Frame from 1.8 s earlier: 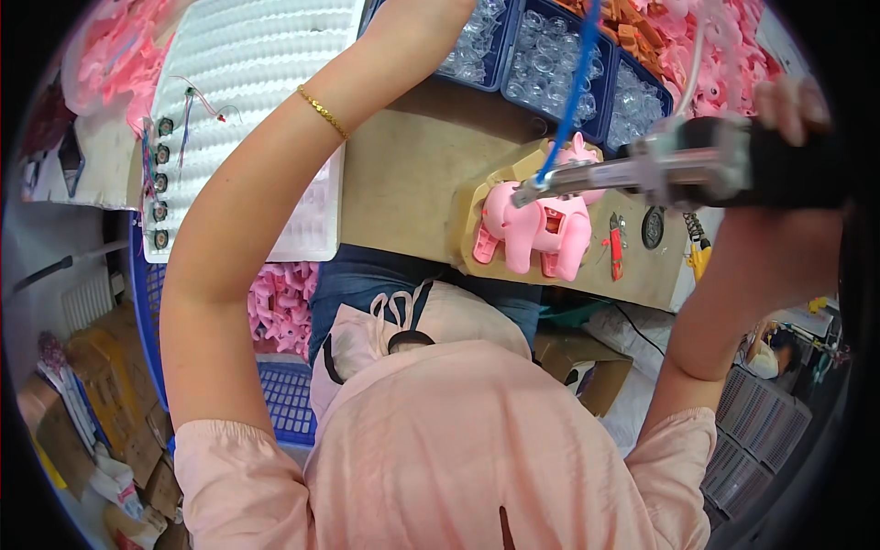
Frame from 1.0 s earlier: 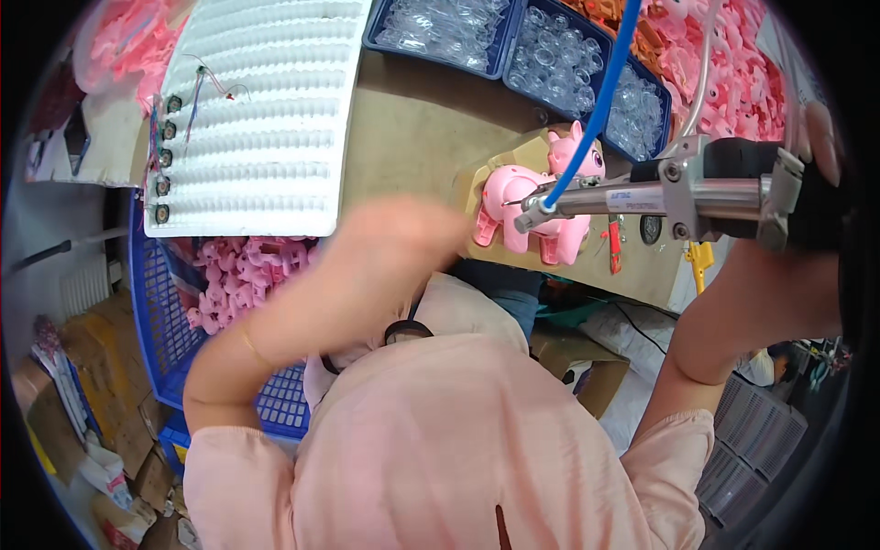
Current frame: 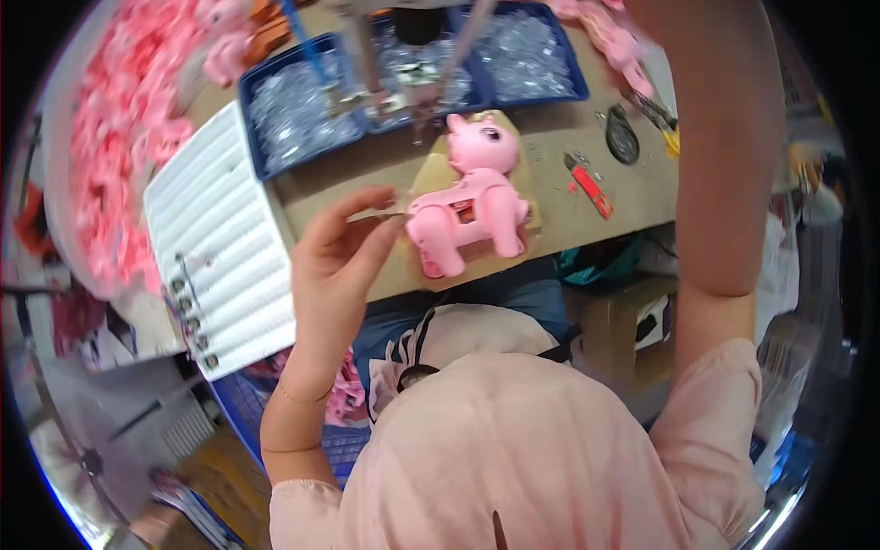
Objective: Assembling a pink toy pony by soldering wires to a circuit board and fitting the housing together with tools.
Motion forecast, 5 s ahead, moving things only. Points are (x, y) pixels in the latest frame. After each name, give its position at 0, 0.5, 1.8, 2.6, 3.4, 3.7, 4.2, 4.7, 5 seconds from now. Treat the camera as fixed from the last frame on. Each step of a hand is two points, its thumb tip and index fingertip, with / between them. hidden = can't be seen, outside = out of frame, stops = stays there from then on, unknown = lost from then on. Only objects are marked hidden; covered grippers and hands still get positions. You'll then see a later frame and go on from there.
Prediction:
pink toy pony: (470, 203) (462, 204) (465, 209) (450, 284) (435, 257) (450, 270) (470, 308) (458, 265) (473, 340)
black electric screwdriver: (413, 34) hidden (432, 37) stops
left hand: (391, 231)/(385, 194) (466, 225)/(428, 143) (434, 250)/(448, 201) (441, 314)/(463, 280) (465, 336)/(420, 256) (464, 345)/(428, 263) (461, 338)/(431, 276) (435, 312)/(391, 256) (454, 385)/(449, 309)
right hand: (530, 59)/(504, 28) (493, 208)/(486, 194) (502, 81)/(502, 80) (593, 138)/(581, 120) (457, 332)/(466, 237) (467, 297)/(449, 245) (589, 201)/(511, 221) (470, 328)/(449, 212) (494, 390)/(449, 337)

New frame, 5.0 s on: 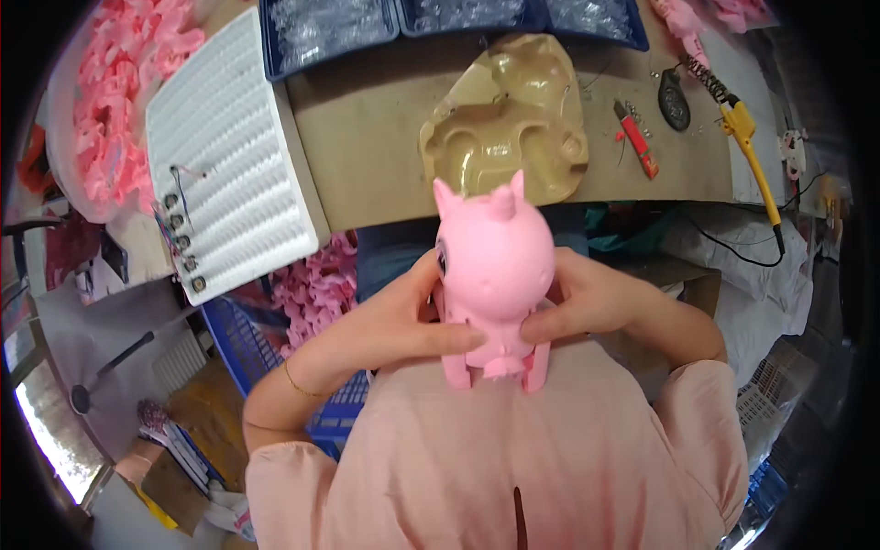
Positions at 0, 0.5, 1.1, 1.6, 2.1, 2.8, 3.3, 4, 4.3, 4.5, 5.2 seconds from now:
pink toy pony: (495, 282) (495, 255) (338, 300) (522, 197) (493, 145) (443, 169) (274, 378) hidden hidden hidden hidden
pink pony half shell: (681, 21) (681, 21) (681, 21) (681, 21) (681, 21) (681, 21) (681, 21) (699, 54) outside (716, 40) outside
left hand: (475, 327)/(475, 241) (499, 332)/(482, 221) (376, 397)/(315, 266) (479, 222)/(475, 92) (533, 203)/(504, 73) (363, 202)/(373, 71) (233, 409)/(258, 335) outside outside outside outside
right hand: (520, 340)/(472, 272) (510, 328)/(466, 255) (549, 283)/(530, 245) (559, 181)/(530, 108) (547, 172)/(540, 95) (436, 275)/(489, 84) (677, 90)/(670, 81) (653, 19)/(643, 13) (659, 12)/(662, 2) outside unknown

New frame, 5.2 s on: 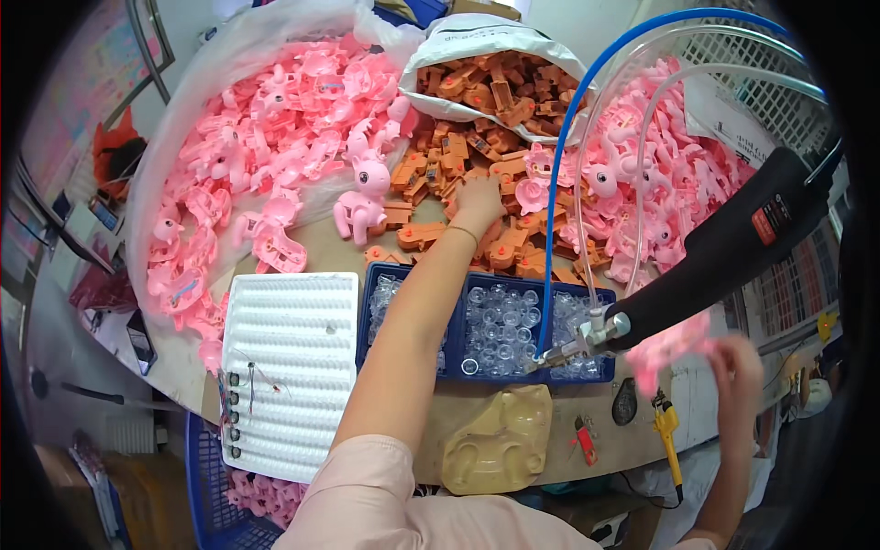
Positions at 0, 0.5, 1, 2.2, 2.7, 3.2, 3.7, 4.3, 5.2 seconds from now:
pink pony half shell: (668, 346) (505, 448) (501, 441) stops
orange gearbox module: (476, 181) (443, 251) (488, 462) (502, 452) (493, 493) (509, 447) stops
wire harness with circuit board and speaker: (235, 452) (235, 452) (235, 452) (235, 452) (235, 452) (235, 452) (235, 452) (235, 452) (244, 493)
left hand: (494, 194)/(491, 177) (433, 278)/(426, 241) (470, 457)/(497, 461) (492, 475)/(496, 439) (469, 503)/(498, 473) (433, 447)/(434, 424) (213, 422)/(221, 420) (225, 463)/(222, 456) (209, 478)/(216, 452)
right hand: (713, 355)/(718, 351) (505, 493)/(524, 464) (519, 465)/(513, 411) (522, 446)/(528, 442) (519, 502)/(525, 469) (554, 438)/(552, 408) (427, 514)/(410, 508) (367, 473)/(349, 460) (369, 476)/(349, 462)

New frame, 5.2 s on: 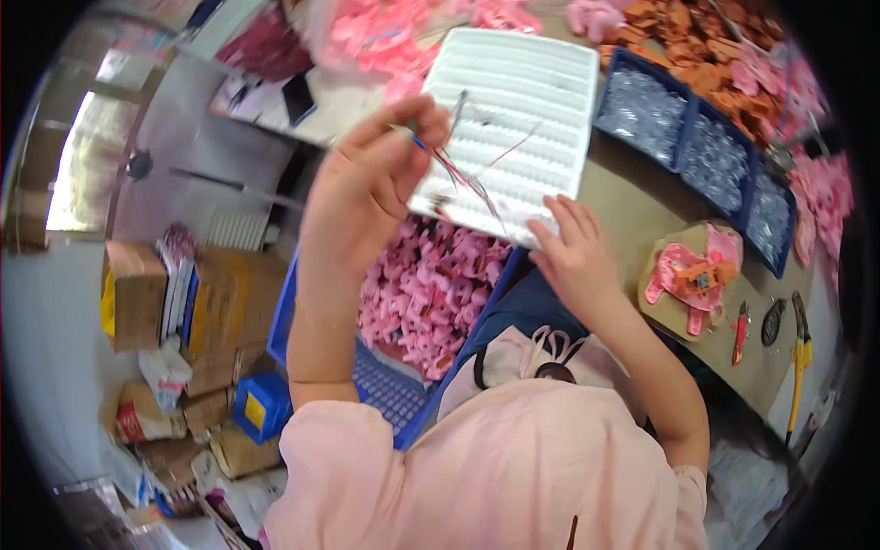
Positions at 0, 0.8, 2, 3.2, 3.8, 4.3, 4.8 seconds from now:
wire harness with circuit board and speaker: (440, 158) (679, 235) (685, 269) (611, 217) (663, 257) (650, 287) (653, 291)
yellow soldering gun: (802, 357) (802, 357) (802, 357) (802, 357) (796, 393) (749, 381) (707, 372)
left hand: (389, 134)/(418, 104) (667, 253)/(664, 217) (680, 270)/(675, 275) (615, 209)/(626, 201) (660, 270)/(663, 260) (651, 293)/(656, 286) (659, 295)/(662, 289)
right hand: (545, 258)/(539, 225) (742, 218)/(752, 198) (689, 287)/(703, 254) (761, 369)/(763, 362) (791, 417)/(804, 412) (733, 438)/(761, 412) (674, 420)/(707, 376)

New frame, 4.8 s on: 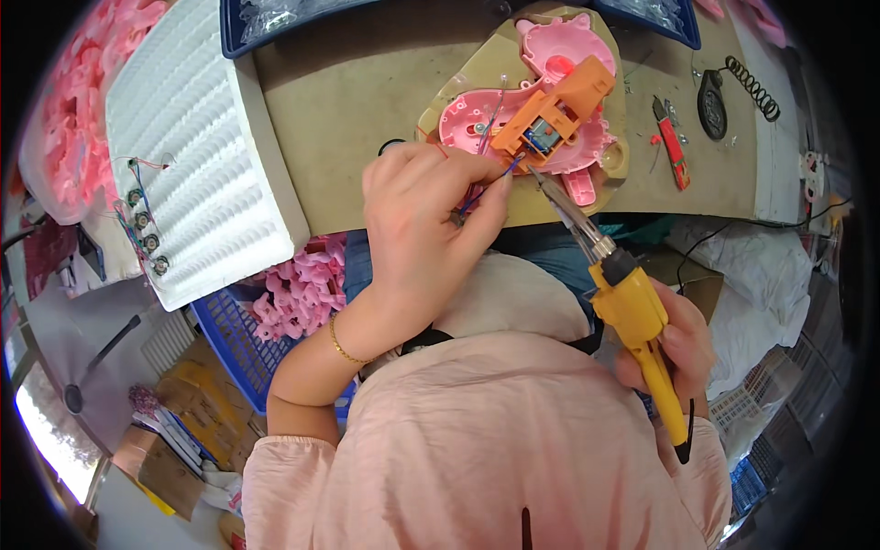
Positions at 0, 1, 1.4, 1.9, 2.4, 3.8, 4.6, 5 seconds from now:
wire harness with circuit board and speaker: (481, 190) (481, 191) (479, 193) (493, 159) (475, 174) (468, 172) (469, 134) (473, 156)
yellow soldering gun: (630, 305) (616, 294) (612, 299) (669, 286) (688, 260) (696, 250) (719, 260) (685, 282)
left hand: (496, 189)/(492, 183) (493, 187)/(485, 186) (496, 188)/(487, 186) (492, 184)/(484, 178) (502, 164)/(493, 163) (428, 225)/(423, 175) (490, 157)/(494, 137) (500, 179)/(501, 161)
right hand: (612, 353)/(639, 281) (608, 339)/(604, 272) (600, 348)/(624, 273) (662, 356)/(691, 272) (658, 364)/(712, 286) (667, 339)/(730, 281) (688, 335)/(729, 275) (641, 354)/(710, 296)

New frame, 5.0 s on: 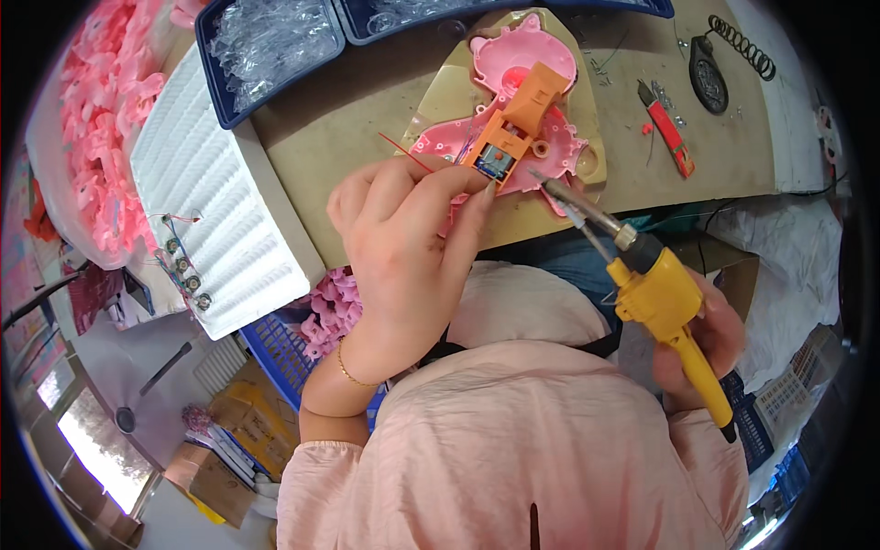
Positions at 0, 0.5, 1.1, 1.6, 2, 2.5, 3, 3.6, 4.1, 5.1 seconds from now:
orange gearbox module: (516, 124) (516, 124) (516, 124) (518, 125) (498, 139) (468, 129) (469, 126) (469, 126) (469, 126) (471, 166)
wire harness with circuit board and speaker: (447, 186) (458, 180) (459, 182) (449, 185) (461, 214) hidden hidden hidden hidden (421, 208)
yellow soldering gun: (657, 293) (625, 293) (642, 295) (724, 230) (742, 221) (709, 226) (663, 260) (627, 282) (708, 256) (793, 102)
left hand: (477, 203)/(471, 187) (480, 203)/(471, 190) (477, 199)/(468, 189) (434, 136)/(433, 88) (495, 131)/(499, 111) (492, 181)/(492, 169) (494, 181)/(482, 178) (493, 179)/(479, 178) (515, 171)/(498, 167) (407, 215)/(398, 198)
right hand: (643, 362)/(710, 297) (641, 348)/(683, 279) (647, 349)/(663, 274) (716, 288)/(748, 235) (735, 268)/(760, 225) (692, 311)/(737, 240) (636, 347)/(704, 291) (650, 339)/(632, 263) (673, 323)/(718, 255) (498, 128)/(481, 105)

